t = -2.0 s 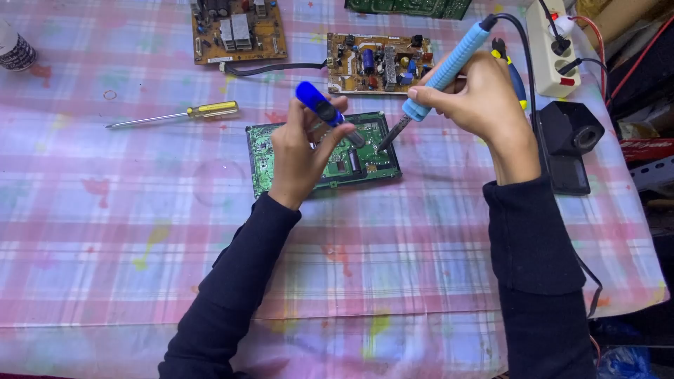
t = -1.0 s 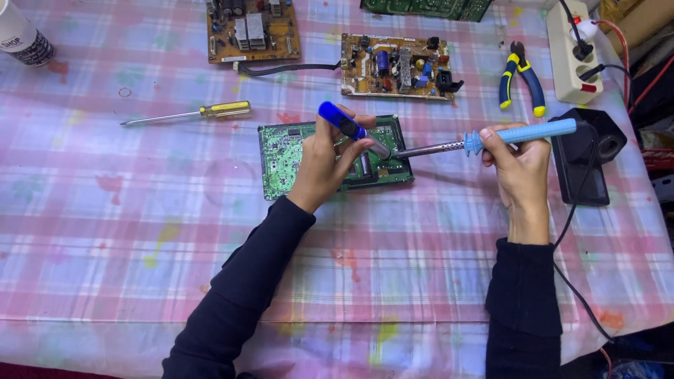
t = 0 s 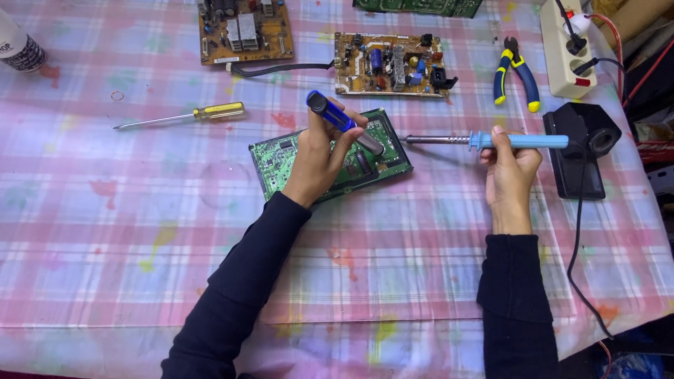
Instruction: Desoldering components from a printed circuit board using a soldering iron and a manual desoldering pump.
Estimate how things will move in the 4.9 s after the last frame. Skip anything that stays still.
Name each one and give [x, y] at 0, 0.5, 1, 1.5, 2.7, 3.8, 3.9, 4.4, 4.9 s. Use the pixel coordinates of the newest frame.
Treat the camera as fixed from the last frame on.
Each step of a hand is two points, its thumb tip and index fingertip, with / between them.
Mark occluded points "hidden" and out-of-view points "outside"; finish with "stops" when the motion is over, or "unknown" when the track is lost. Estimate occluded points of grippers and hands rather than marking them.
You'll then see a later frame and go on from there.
light blue soldering iron: [485, 140] [488, 142] [473, 147] stops
right hand: [493, 127]/[496, 134] [501, 126]/[503, 135] [482, 130]/[485, 142] [484, 125]/[483, 144] [480, 132]/[489, 137] stops

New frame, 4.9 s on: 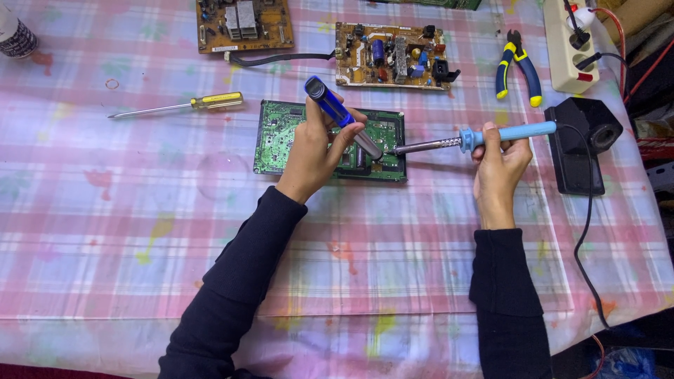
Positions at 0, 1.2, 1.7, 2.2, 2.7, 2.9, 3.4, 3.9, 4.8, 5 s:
light blue soldering iron: [474, 139] [477, 140] [512, 144] [515, 143] [514, 143] [511, 142] [509, 141] [512, 139] [514, 145] [516, 146]
blue and silver desoldering pump: [343, 118] [204, 64] [263, 78] [267, 147] [257, 151] stops
left hand: [359, 123]/[340, 103] [229, 73]/[204, 52] [286, 85]/[268, 69] [282, 126]/[254, 114] [391, 204]/[380, 177] [408, 224]/[399, 197] [361, 195]/[358, 179] [361, 225]/[363, 208] [422, 168]/[424, 132] [251, 123]/[249, 118]
right hand: [488, 124]/[493, 129] [491, 125]/[497, 132] [530, 139]/[532, 139] [535, 138]/[536, 141] [538, 136]/[536, 140] [534, 136]/[536, 143] [531, 135]/[531, 141] [530, 133]/[531, 139] [535, 138]/[540, 142] [536, 141]/[541, 144]

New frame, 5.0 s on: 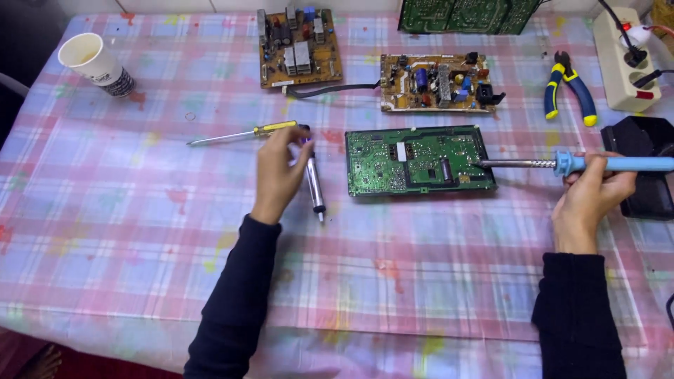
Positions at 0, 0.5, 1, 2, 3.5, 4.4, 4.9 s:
light blue soldering iron: [573, 163] [572, 162] [530, 161] [536, 162] [540, 162] [530, 160] [530, 160]
blue and silver desoldering pump: [313, 174] [313, 174] [313, 174] [288, 136] [281, 147] [299, 161] [285, 136]
left hand: [311, 143]/[310, 139] [293, 153]/[278, 158] [306, 164]/[296, 151] [280, 127]/[288, 115] [288, 164]/[275, 138] [304, 171]/[288, 151] [290, 132]/[281, 122]
right hand: [595, 158]/[602, 161] [595, 154]/[601, 160] [548, 150]/[553, 153] [554, 152]/[563, 156] [559, 152]/[567, 156] [552, 147]/[550, 159] [551, 150]/[550, 158]

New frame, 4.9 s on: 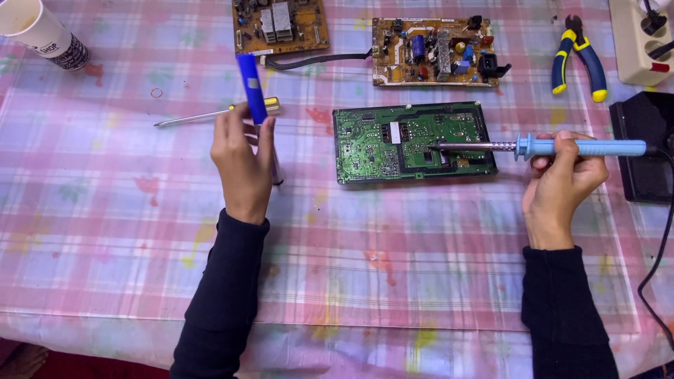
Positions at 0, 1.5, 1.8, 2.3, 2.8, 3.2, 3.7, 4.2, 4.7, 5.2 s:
light blue soldering iron: [537, 146] [456, 158] [455, 157] [456, 157] [451, 168] [451, 167] [453, 165] [450, 170] [446, 172] [453, 168]
blue and silver desoldering pump: [261, 122] [291, 134] [296, 141] [299, 141] stops
left hand: [268, 117]/[256, 105] [303, 139]/[271, 120] [310, 149]/[279, 126] [313, 150]/[287, 129] [315, 150]/[289, 129] [317, 151]/[292, 130] stops
right hand: [561, 135]/[559, 145] [470, 148]/[470, 148] [473, 147]/[470, 149] [471, 148]/[470, 148] [461, 162]/[465, 161] [465, 161]/[467, 161] [467, 157]/[470, 156] [460, 167]/[464, 168] [454, 174]/[460, 171] [468, 166]/[466, 167]

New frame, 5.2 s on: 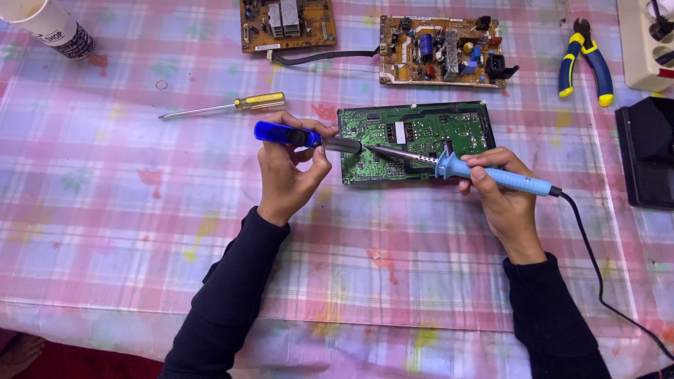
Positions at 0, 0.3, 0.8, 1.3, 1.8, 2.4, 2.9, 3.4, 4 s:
light blue soldering iron: [459, 167] [459, 165] [460, 163] [460, 161] [454, 171] [453, 173] [454, 170] [474, 154] [474, 155]
right hand: [475, 166]/[472, 167] [473, 169]/[474, 164] [472, 166]/[478, 158] [475, 163]/[479, 152] [466, 172]/[474, 170] [463, 174]/[470, 174] [466, 171]/[471, 172] [488, 156]/[495, 154] [489, 155]/[495, 152]

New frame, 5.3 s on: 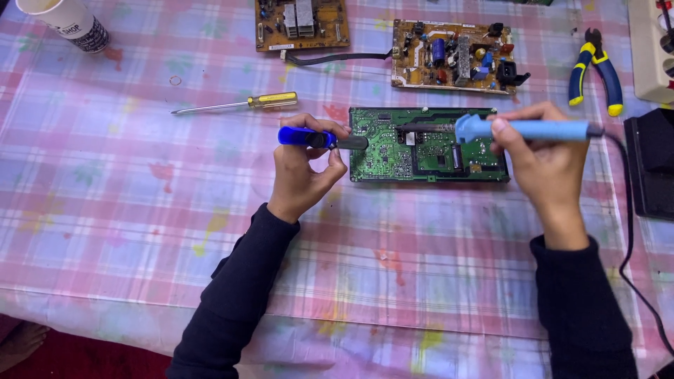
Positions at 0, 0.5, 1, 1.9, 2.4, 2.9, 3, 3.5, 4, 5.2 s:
light blue soldering iron: [490, 128] [487, 82] [483, 88] [477, 73] [466, 66] [472, 69] [469, 72] [499, 107] [497, 129] [493, 133]
blue and silver desoldering pump: [325, 140] [325, 140] [325, 139] [325, 137] [323, 127] [325, 109] [326, 112] [331, 117] [337, 115] [345, 120]
left hand: [337, 151]/[320, 132] [337, 151]/[320, 130] [337, 152]/[321, 130] [341, 146]/[323, 127] [341, 126]/[317, 118] [338, 108]/[307, 96] [339, 110]/[308, 101] [346, 116]/[315, 103] [349, 117]/[323, 102] [358, 123]/[331, 107]
right hand: [495, 119]/[503, 122] [476, 70]/[485, 79] [468, 85]/[482, 86] [461, 71]/[473, 74] [447, 61]/[461, 63] [455, 70]/[465, 67] [452, 69]/[464, 69] [496, 96]/[502, 93] [506, 116]/[513, 121] [514, 119]/[515, 129]

